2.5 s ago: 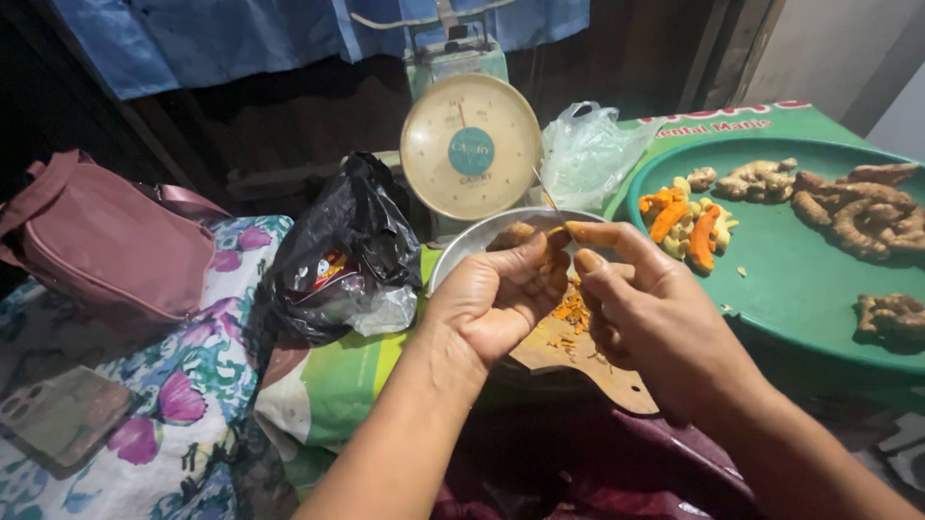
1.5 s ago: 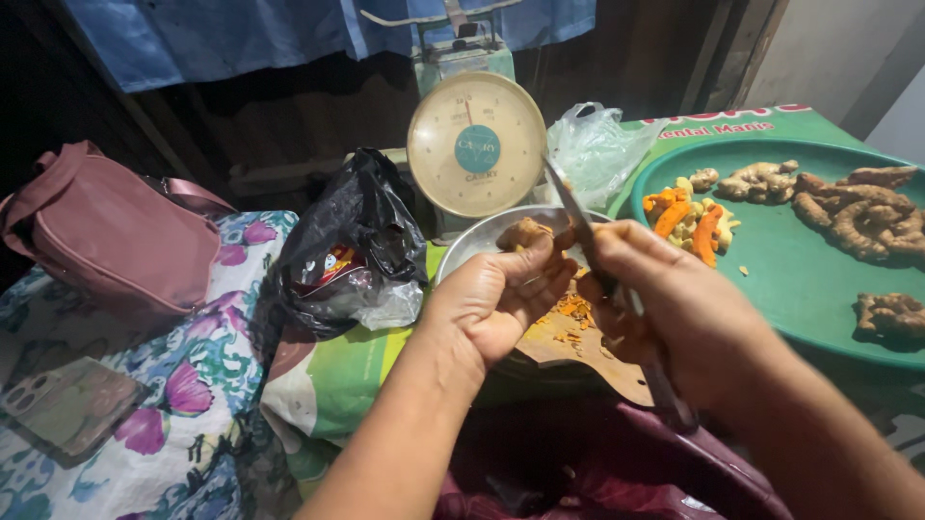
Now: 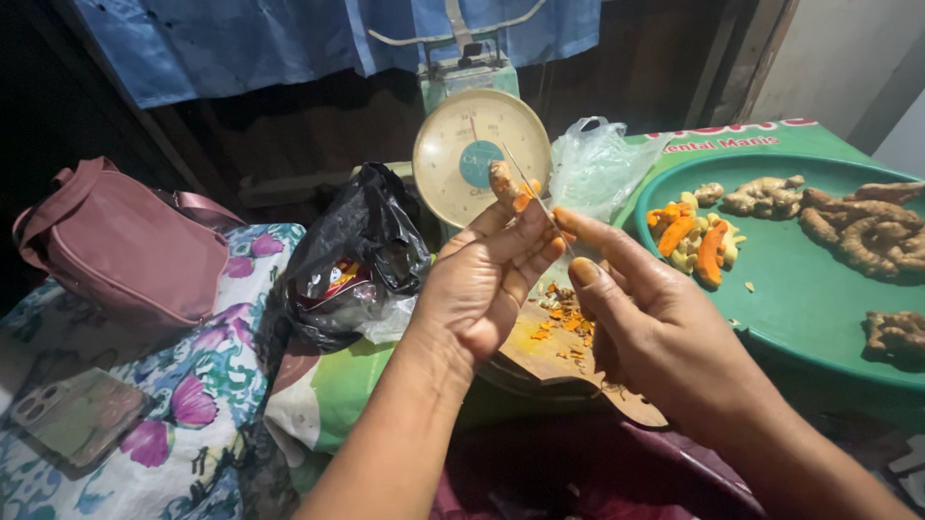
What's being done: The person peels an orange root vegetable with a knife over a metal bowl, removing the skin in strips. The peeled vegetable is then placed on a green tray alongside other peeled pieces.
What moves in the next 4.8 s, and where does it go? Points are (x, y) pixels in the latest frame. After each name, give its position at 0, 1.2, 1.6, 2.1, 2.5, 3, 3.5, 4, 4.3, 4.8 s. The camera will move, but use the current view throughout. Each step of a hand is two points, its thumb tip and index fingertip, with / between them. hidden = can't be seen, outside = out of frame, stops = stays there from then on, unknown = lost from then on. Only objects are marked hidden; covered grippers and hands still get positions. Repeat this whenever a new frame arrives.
metal kitchen knife: (564, 243) (623, 298) (569, 267) (579, 265) (634, 302) (607, 308) (570, 254) (573, 251) (580, 255) (618, 288)
knobby orange turmeric root: (517, 196) (519, 231) (514, 235) (517, 241) (547, 237) (561, 244) (545, 221) (548, 222) (552, 236) (555, 244)
left hand: (532, 214)/(538, 194) (540, 229)/(543, 219) (523, 232)/(527, 222) (540, 240)/(537, 221) (526, 234)/(545, 225) (543, 232)/(562, 232) (531, 221)/(547, 210) (539, 225)/(554, 219) (540, 223)/(567, 219) (529, 237)/(557, 233)
right hand: (580, 277)/(570, 229) (625, 248)/(585, 235) (580, 288)/(565, 250) (587, 276)/(563, 248) (631, 244)/(603, 256) (600, 272)/(573, 242) (589, 285)/(562, 241) (580, 281)/(562, 238) (593, 262)/(564, 240) (627, 251)/(584, 231)

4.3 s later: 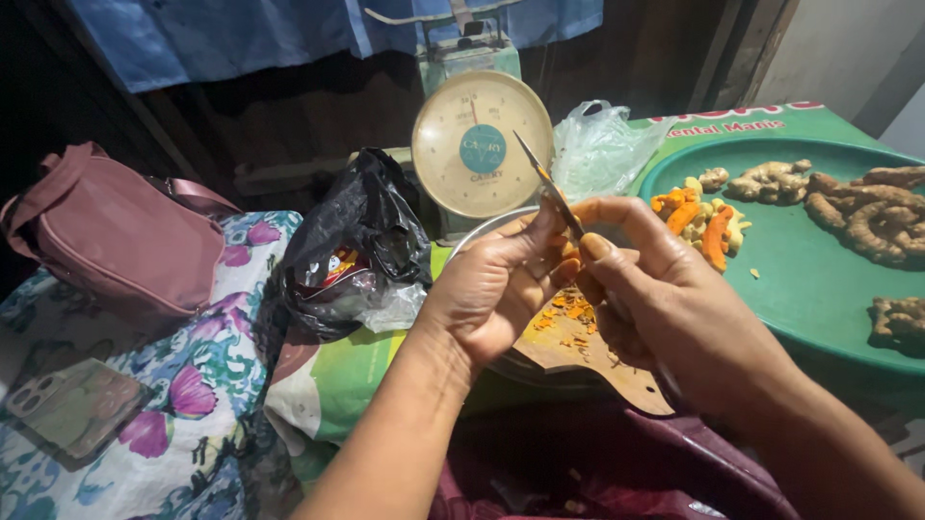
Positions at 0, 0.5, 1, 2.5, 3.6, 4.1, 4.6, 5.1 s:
metal kitchen knife: (584, 243) (623, 277) (569, 249) (610, 234) (580, 253) (632, 273) (571, 251) (672, 270)
left hand: (543, 210)/(570, 206) (531, 225)/(560, 220) (523, 211)/(551, 217) (527, 229)/(540, 209) (539, 210)/(559, 199) (524, 214)/(540, 206) (539, 217)/(550, 203) (506, 216)/(550, 214)
right hand: (597, 250)/(567, 228) (632, 239)/(588, 219) (578, 270)/(565, 221) (615, 243)/(602, 241) (592, 267)/(573, 243) (619, 233)/(585, 211) (579, 268)/(557, 242) (674, 216)/(629, 240)

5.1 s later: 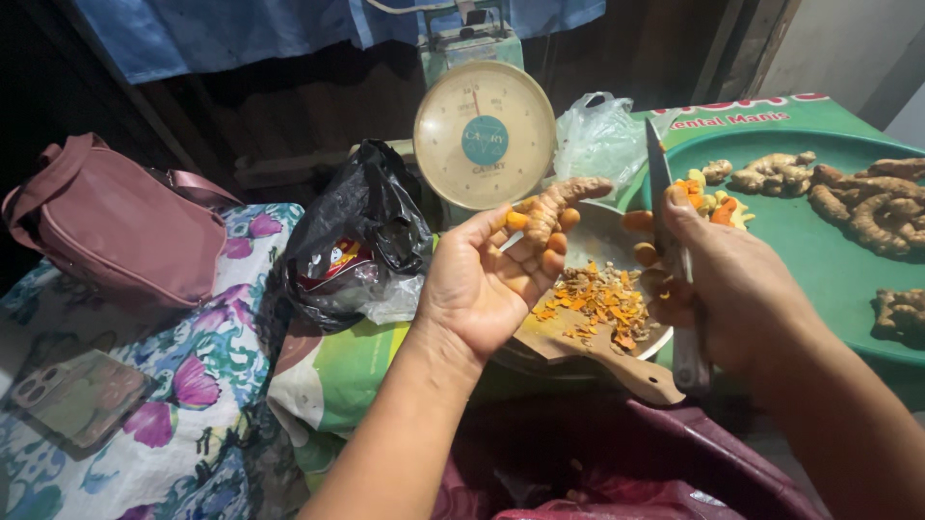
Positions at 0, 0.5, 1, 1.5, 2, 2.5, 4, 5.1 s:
metal kitchen knife: (673, 257) (649, 268) (564, 249) (567, 248) (569, 229) (642, 288) (560, 284) (574, 265)
knobby orange turmeric root: (549, 207) (552, 215) (520, 239) (519, 242) (525, 239) (528, 245) (516, 227) (532, 235)
left hand: (507, 203)/(551, 202) (542, 210)/(555, 204) (524, 218)/(526, 219) (527, 222)/(517, 220) (534, 233)/(530, 229) (525, 224)/(529, 228) (516, 234)/(497, 192) (532, 236)/(532, 209)
right hand: (676, 202)/(630, 228) (620, 239)/(603, 256) (567, 271)/(567, 215) (560, 266)/(570, 223) (576, 235)/(572, 243) (622, 232)/(603, 251) (569, 307)/(544, 253) (589, 282)/(567, 244)

